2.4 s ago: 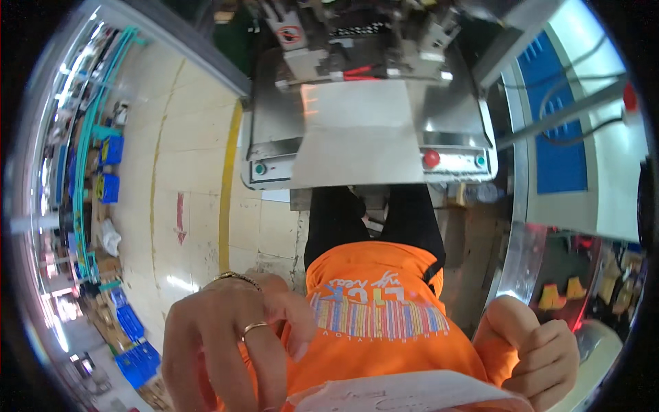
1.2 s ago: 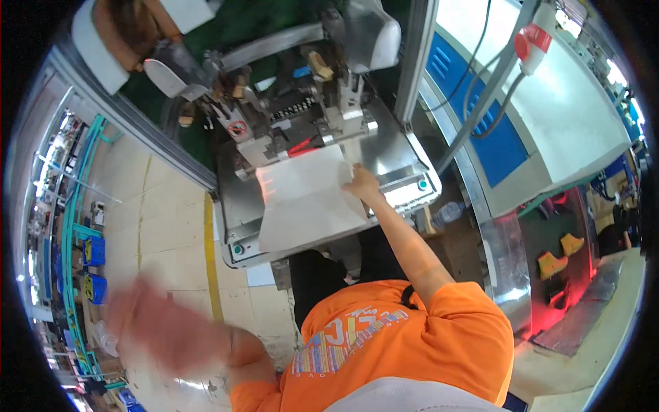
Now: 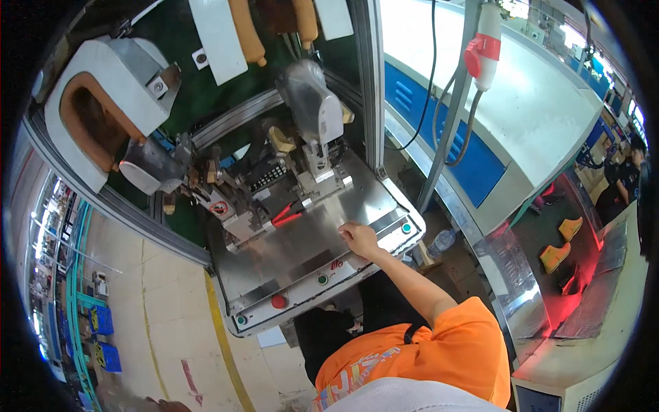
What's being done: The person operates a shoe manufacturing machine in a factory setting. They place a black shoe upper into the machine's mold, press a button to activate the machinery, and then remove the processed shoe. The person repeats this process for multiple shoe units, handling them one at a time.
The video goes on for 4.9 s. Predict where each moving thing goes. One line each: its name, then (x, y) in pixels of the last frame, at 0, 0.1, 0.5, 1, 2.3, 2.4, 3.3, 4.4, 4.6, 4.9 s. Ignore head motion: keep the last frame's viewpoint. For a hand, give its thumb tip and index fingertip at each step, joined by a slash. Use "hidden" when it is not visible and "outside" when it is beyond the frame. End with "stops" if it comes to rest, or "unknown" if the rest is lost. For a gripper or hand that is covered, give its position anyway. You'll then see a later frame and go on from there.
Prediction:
white sheet with shiny foil back: (132, 392) (123, 398) (117, 384) (130, 380) (274, 404) outside outside (266, 411) outside outside
left hand: (181, 395)/(178, 388) (183, 386)/(180, 380) (170, 367)/(173, 362) (173, 362)/(173, 356) (224, 400)/(224, 404) (218, 407)/outside outside outside outside outside
right hand: (345, 234)/(342, 232) (344, 232)/(342, 231) (345, 232)/(344, 231) (347, 233)/(346, 232) (351, 225)/(348, 223) (352, 225)/(347, 223) (354, 221)/(350, 220) (352, 222)/(349, 220) (352, 220)/(349, 219) (352, 216)/(348, 214)

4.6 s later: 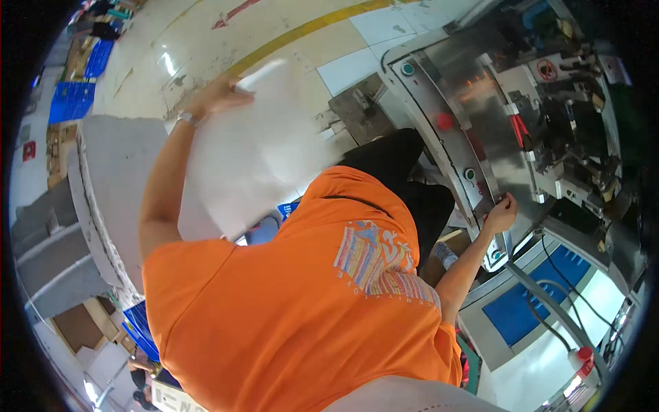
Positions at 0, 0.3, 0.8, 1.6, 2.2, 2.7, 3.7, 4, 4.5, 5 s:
white sheet with shiny foil back: (252, 149) (203, 151) (159, 173) (256, 147) (250, 164) (225, 167) (245, 102) (282, 83) (368, 61) (428, 55)
left hand: (250, 97)/(244, 92) (198, 76)/(216, 69) (198, 95)/(208, 92) (214, 101)/(216, 94) (220, 117)/(218, 108) (233, 125)/(228, 119) (214, 70)/(217, 67) (330, 15)/(332, 17) (358, 10)/(350, 19) (410, 48)/(404, 57)
right hand: (508, 198)/(508, 194) (510, 197)/(511, 193) (511, 198)/(512, 192) (511, 198)/(511, 192) (512, 198)/(512, 192) (511, 199)/(511, 193) (502, 200)/(503, 197) (495, 189)/(495, 189) (501, 192)/(503, 191) (433, 318)/(439, 318)

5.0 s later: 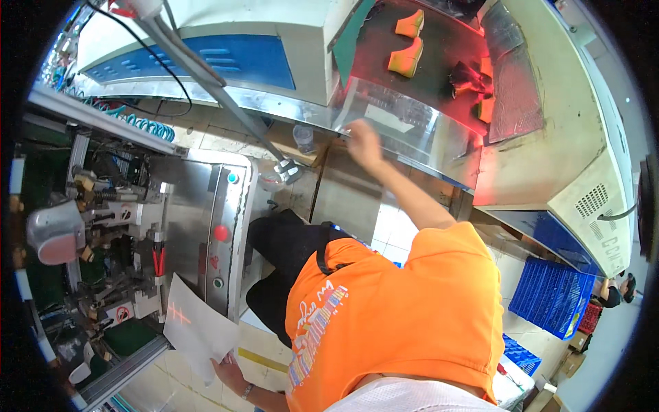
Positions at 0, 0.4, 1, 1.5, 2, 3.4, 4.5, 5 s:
white sheet with shiny foil back: (199, 330) (194, 316) (198, 313) (192, 276) (135, 401) stops
black shoe upper: (466, 78) (466, 78) (470, 82) (453, 91) (307, 193) outside (71, 203) (70, 222)
left hand: (209, 359)/(216, 350) (217, 346)/(226, 341) (222, 329)/(232, 326) (225, 268)/(232, 258) (255, 272)/(281, 247) (204, 350)/(207, 336) (50, 242)/(46, 243) (85, 247)/(76, 249)
right hand: (352, 137)/(346, 131) (441, 102)/(448, 97) (437, 68)/(440, 61) (467, 53)/(467, 41) (428, 81)/(393, 31) (187, 304)/(187, 297) (44, 177)/(44, 179) (126, 202)/(120, 211)

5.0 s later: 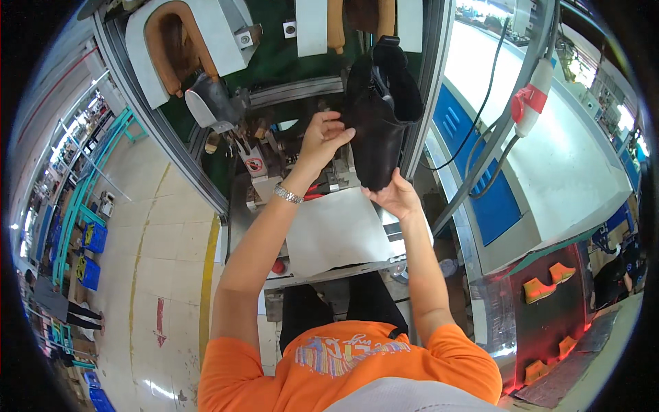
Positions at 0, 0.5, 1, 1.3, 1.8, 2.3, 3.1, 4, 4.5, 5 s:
black shoe upper: (379, 115) (366, 102) (372, 101) (372, 100) (373, 98) (373, 102) (373, 100) stops
left hand: (348, 129)/(335, 114) (389, 188)/(395, 144) (388, 188)/(400, 149) (391, 185)/(404, 147) (386, 189)/(402, 152) (383, 193)/(393, 155) (384, 185)/(396, 149) (368, 234)/(377, 215) (357, 266)/(357, 238) (353, 258)/(356, 235)
right hand: (394, 165)/(376, 156) (380, 150)/(372, 145) (376, 158)/(368, 153) (376, 162)/(369, 156) (376, 171)/(369, 164) (374, 152)/(367, 146) (375, 152)/(368, 146) (416, 202)/(425, 197) (408, 236)/(428, 228) (411, 233)/(424, 228)

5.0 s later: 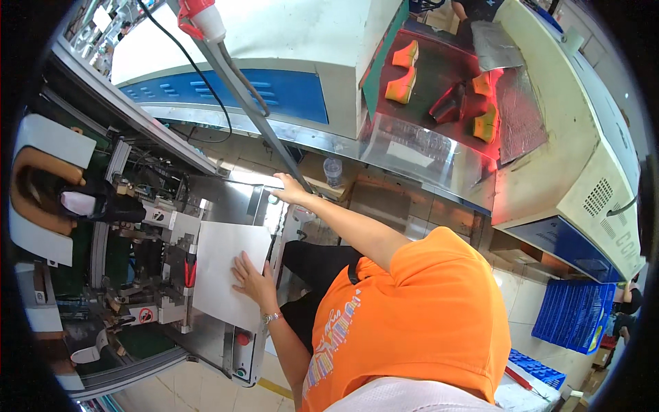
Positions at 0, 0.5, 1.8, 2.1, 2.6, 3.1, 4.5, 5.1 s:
white sheet with shiny foil back: (231, 273) (258, 247) (290, 113) stops
black shoe upper: (449, 104) (449, 104) (449, 104) (449, 104) (449, 104) (449, 104) (310, 207) (265, 202)
left hand: (265, 265)/(242, 253) (281, 264)/(274, 241) (288, 298)/(273, 288) (279, 292)/(266, 281) (251, 376)/(262, 364) (248, 369)/(249, 359) (306, 226)/(340, 220) (193, 233)/(203, 208)
right hand: (271, 194)/(276, 176) (292, 196)/(292, 192) (291, 83)/(278, 74) (305, 94)/(298, 88) (421, 126)/(424, 122) (416, 118)/(427, 112) (317, 201)/(293, 198) (354, 205)/(353, 208)

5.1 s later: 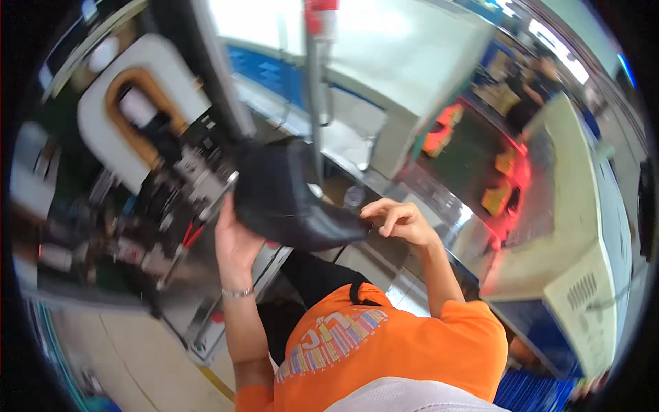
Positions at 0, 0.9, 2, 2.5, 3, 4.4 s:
black shoe upper: (288, 201) (246, 302) (79, 248) (86, 216) (80, 231) (79, 222)
left hand: (234, 196)/(253, 178) (203, 316)/(195, 294) (54, 260)/(54, 251) (54, 231)/(53, 220) (74, 284)/(58, 275) (107, 290)/(88, 267)
right hand: (384, 231)/(383, 232) (217, 285)/(204, 285) (67, 211)/(64, 208) (66, 178)/(62, 163) (119, 228)/(121, 234) (126, 237)/(126, 239)

